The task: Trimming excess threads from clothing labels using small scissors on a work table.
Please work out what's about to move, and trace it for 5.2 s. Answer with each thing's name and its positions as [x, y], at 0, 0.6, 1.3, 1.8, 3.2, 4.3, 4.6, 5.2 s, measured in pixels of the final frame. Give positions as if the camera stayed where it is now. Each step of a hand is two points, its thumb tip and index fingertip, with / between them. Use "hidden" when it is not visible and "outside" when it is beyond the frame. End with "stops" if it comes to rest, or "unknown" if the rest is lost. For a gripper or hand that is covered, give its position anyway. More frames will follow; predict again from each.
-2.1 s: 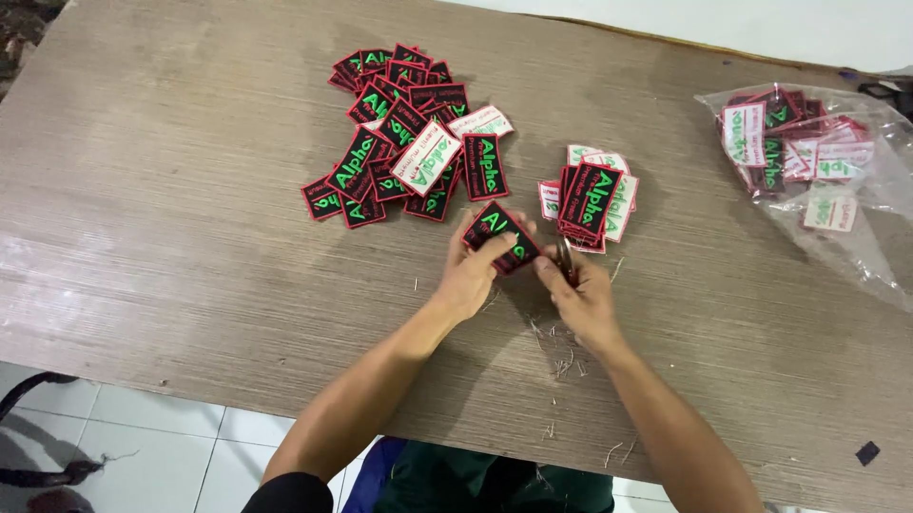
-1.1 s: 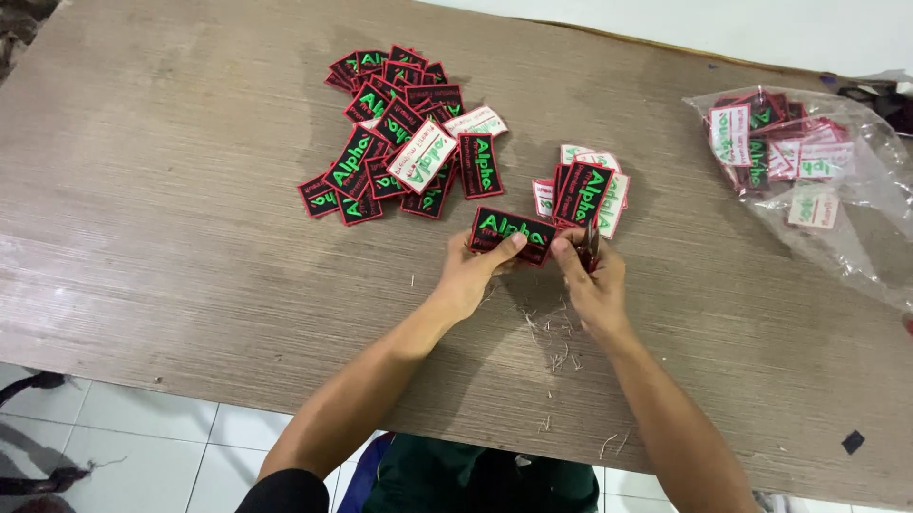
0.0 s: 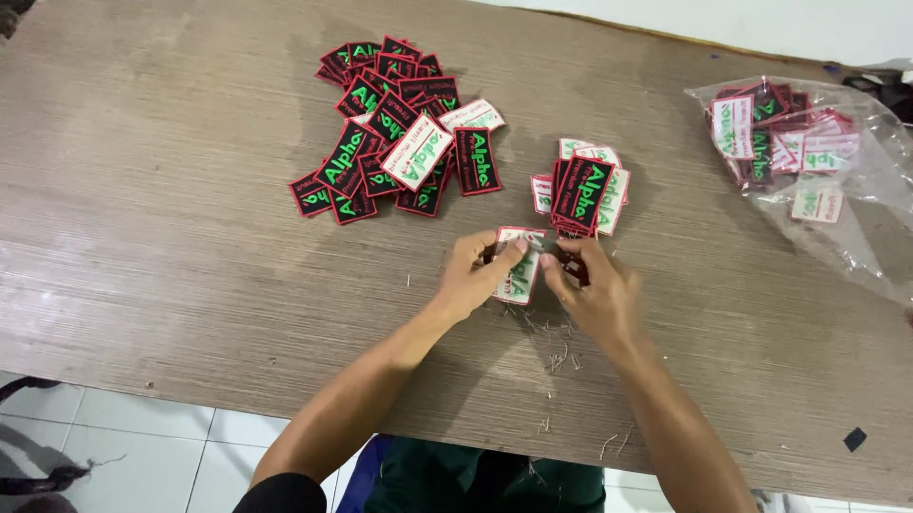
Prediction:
black and red Alpha label: [516, 265] [518, 270] [523, 277] [524, 286] [540, 251] [544, 215] [552, 220] [547, 222]
small red thread snips: [564, 256] [569, 262] [628, 241] [557, 264] [598, 250] [592, 257] [563, 256] [566, 259]
left hand: [525, 237]/[526, 252] [522, 243]/[519, 271] [532, 261]/[528, 280] [533, 259]/[522, 287] [482, 204]/[500, 204] [521, 236]/[516, 224] [530, 245]/[526, 234] [534, 247]/[529, 235]
right hand: [547, 260]/[562, 251] [553, 257]/[566, 254] [604, 230]/[588, 249] [548, 261]/[546, 262] [569, 248]/[574, 260] [573, 243]/[583, 237] [548, 253]/[566, 245] [550, 252]/[559, 254]

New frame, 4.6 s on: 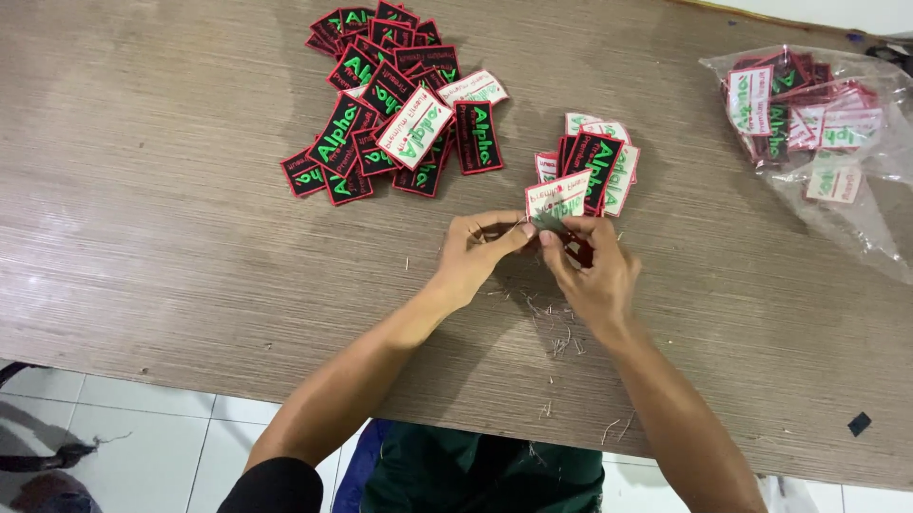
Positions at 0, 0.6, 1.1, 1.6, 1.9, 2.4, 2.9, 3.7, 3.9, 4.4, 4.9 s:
black and red Alpha label: [556, 200] [552, 202] [555, 209] [538, 237] [524, 238] [515, 246] [513, 246] [509, 240] stops
small red thread snips: [568, 238] [571, 241] [572, 262] [584, 247] [579, 238] [585, 227] [590, 228] [591, 248] stops
left hand: [533, 227]/[529, 214] [537, 229]/[532, 216] [527, 224]/[523, 217] [503, 199]/[510, 164] [530, 222]/[523, 239] [540, 241]/[523, 245] [534, 238]/[521, 246] stops
right hand: [551, 235]/[571, 226] [554, 233]/[564, 235] [549, 248]/[551, 225] [555, 236]/[561, 240] [553, 231]/[553, 239] [558, 220]/[552, 229] [569, 219]/[555, 229] [563, 228]/[560, 262] [566, 227]/[561, 265] [563, 224]/[558, 264] [561, 220]/[559, 261]

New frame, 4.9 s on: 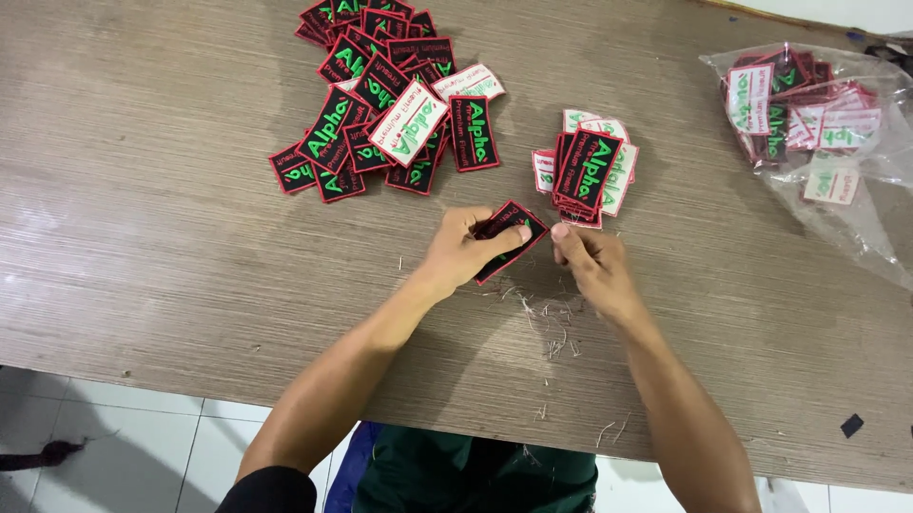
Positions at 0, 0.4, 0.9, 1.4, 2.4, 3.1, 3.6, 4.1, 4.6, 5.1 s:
black and red Alpha label: [505, 241] [506, 241] [505, 241] [504, 241] [508, 245] [510, 251] [512, 256] stops
left hand: [529, 235]/[516, 240] [528, 232]/[515, 238] [526, 232]/[517, 236] [528, 234]/[518, 237] [535, 238]/[525, 237] [533, 239]/[521, 250] [538, 247]/[528, 252] stops

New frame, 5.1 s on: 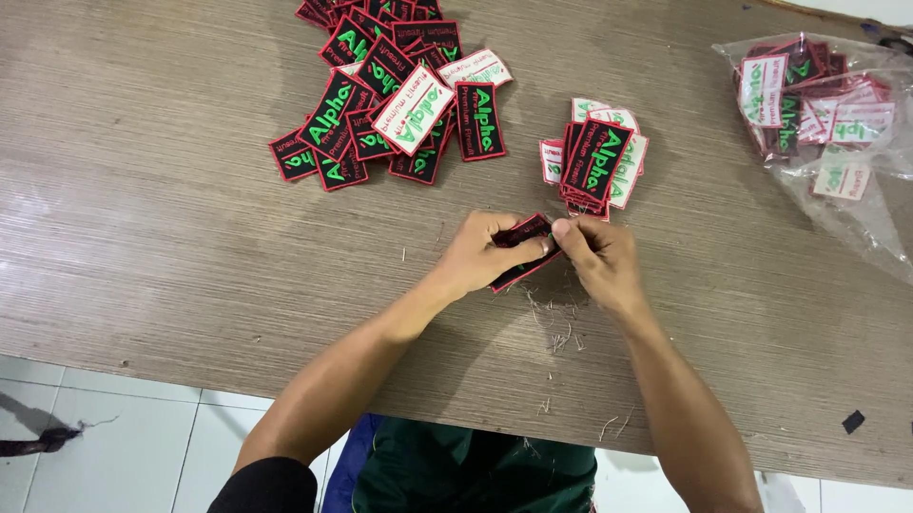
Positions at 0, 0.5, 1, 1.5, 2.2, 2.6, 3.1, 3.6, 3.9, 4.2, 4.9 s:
small red thread snips: [588, 242] [588, 232] [613, 236] [597, 233] [596, 235] [598, 234] [582, 234] [604, 232] stops
left hand: [545, 245]/[537, 248] [545, 246]/[538, 252] [536, 226]/[527, 226] [533, 228]/[526, 231] [536, 232]/[530, 234] [535, 229]/[529, 235] [543, 236]/[535, 247] [535, 226]/[528, 229] stops
right hand: [560, 220]/[564, 257] [547, 238]/[554, 210] [581, 219]/[578, 232] [576, 230]/[576, 247] [572, 230]/[572, 251] [572, 227]/[571, 251] [553, 231]/[563, 220] [581, 227]/[574, 240] [576, 225]/[576, 248] stops

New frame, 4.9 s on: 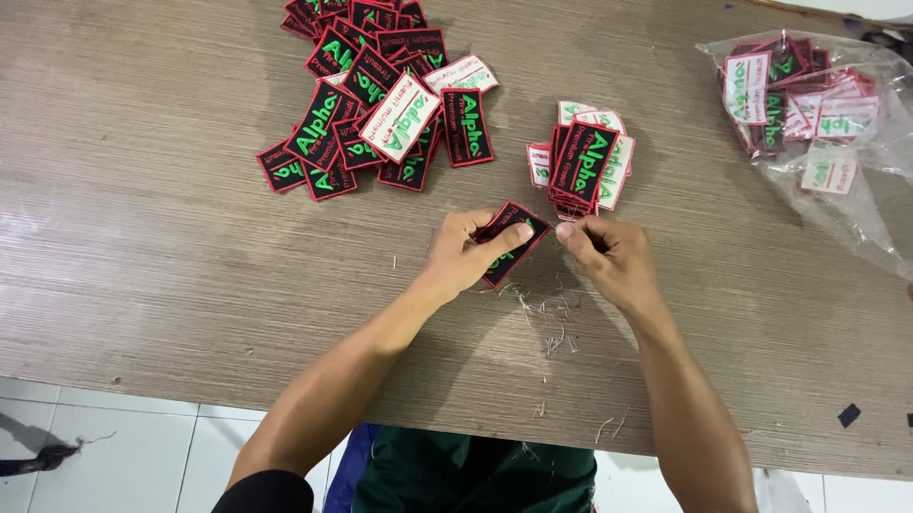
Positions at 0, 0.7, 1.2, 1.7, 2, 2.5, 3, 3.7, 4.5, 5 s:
black and red Alpha label: [509, 244] [510, 244] [509, 245] [512, 233] [511, 209] [521, 231] [527, 229] [520, 237] [528, 248] [532, 256]
small red thread snips: [588, 238] [584, 237] [587, 234] [587, 223] [592, 218] [616, 213] [596, 218] [582, 242] stops
left hand: [521, 231]/[518, 231] [522, 231]/[519, 231] [520, 234]/[517, 235] [516, 209]/[518, 227] [502, 196]/[507, 199] [525, 230]/[525, 216] [516, 231]/[508, 214] [532, 219]/[522, 206] [535, 223]/[535, 215] [543, 230]/[539, 220]
right hand: [563, 229]/[566, 253] [561, 231]/[565, 253] [566, 228]/[565, 250] [551, 232]/[570, 231] [539, 222]/[566, 222] [564, 205]/[568, 206] [563, 208]/[562, 211] [547, 223]/[539, 235] [560, 217]/[551, 250] [547, 218]/[542, 247]

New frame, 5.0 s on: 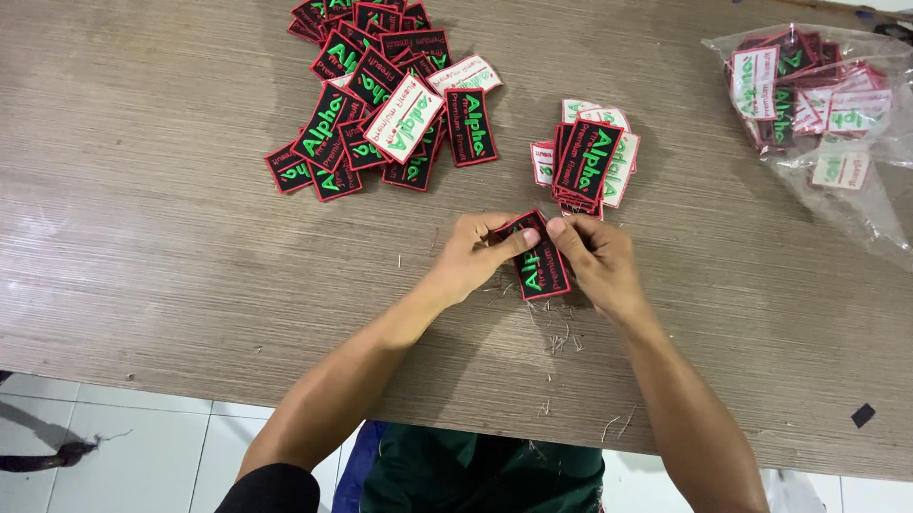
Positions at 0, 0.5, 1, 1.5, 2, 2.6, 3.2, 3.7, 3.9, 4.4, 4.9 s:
black and red Alpha label: [535, 255] [528, 259] [524, 264] [509, 258] [510, 263] [526, 219] [497, 191] [539, 241] [538, 246] [532, 217] [530, 224]
small red thread snips: [583, 239] [576, 231] [576, 234] [572, 236] [571, 241] [580, 229] [604, 228] [612, 221] [644, 210] [575, 220] [566, 231]
left hand: [545, 228]/[542, 219] [537, 234]/[535, 219] [539, 241]/[539, 228] [529, 225]/[531, 218] [528, 228]/[533, 225] [529, 224]/[520, 209] [500, 192]/[488, 181] [538, 243]/[536, 207] [528, 233]/[525, 216] [512, 209]/[513, 196] [520, 210]/[521, 193]
right hand: [549, 216]/[545, 245] [555, 227]/[573, 227] [556, 228]/[572, 228] [553, 230]/[573, 231] [551, 233]/[574, 236] [559, 223]/[558, 238] [564, 209]/[545, 224] [551, 224]/[562, 209] [602, 194]/[596, 198] [567, 218]/[573, 207] [546, 234]/[567, 220]

